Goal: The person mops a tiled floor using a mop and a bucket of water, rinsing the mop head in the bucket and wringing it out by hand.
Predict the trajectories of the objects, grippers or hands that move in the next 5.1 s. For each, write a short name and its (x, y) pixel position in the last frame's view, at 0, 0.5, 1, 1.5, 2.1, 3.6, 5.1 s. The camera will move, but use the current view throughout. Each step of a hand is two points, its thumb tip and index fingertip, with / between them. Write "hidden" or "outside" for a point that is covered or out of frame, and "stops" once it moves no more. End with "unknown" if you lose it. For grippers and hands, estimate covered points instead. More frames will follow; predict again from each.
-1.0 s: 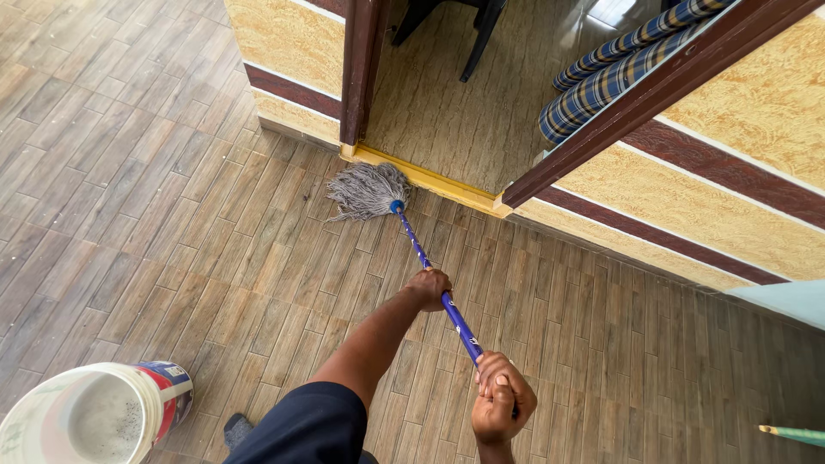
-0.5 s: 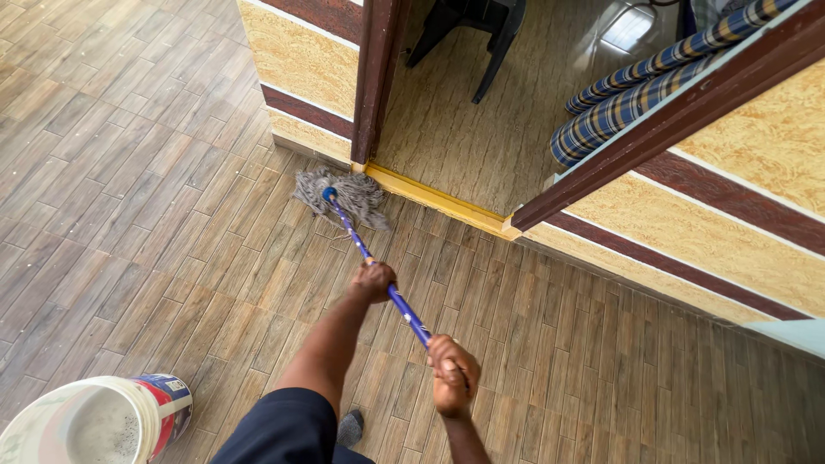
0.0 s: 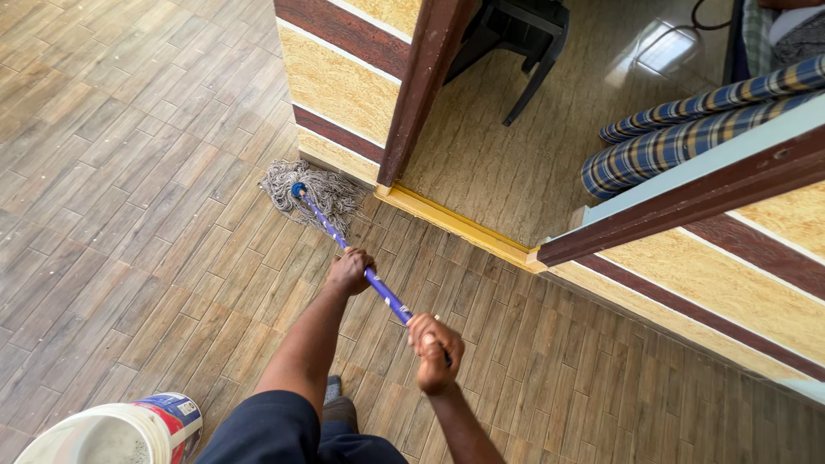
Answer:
string mop with purple handle: (327, 226) (325, 246) (303, 295) (267, 283) (214, 274) outside outside
left hand: (371, 271)/(368, 273) (375, 276)/(373, 273) (377, 283)/(374, 284) (339, 289)/(340, 289) (302, 276)/(298, 272) outside (95, 396)/(85, 400)
right hand: (431, 340)/(423, 352) (422, 311)/(425, 333) (433, 258)/(425, 265) (396, 295)/(387, 304) (343, 267)/(341, 275) outside outside

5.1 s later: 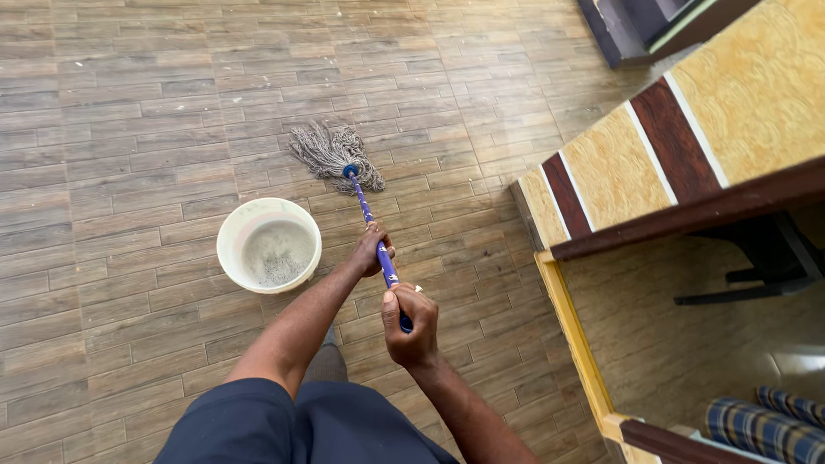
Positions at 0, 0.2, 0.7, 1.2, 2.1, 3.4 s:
string mop with purple handle: (366, 210) (418, 239) (568, 371) (576, 413) (321, 228) outside
left hand: (393, 252)/(386, 248) (438, 285)/(431, 278) (539, 406)/(531, 391) (542, 443)/(537, 431) (356, 272)/(349, 277) outside
right hand: (389, 293)/(396, 313) (448, 337)/(445, 358) outside outside (355, 336)/(351, 338) outside

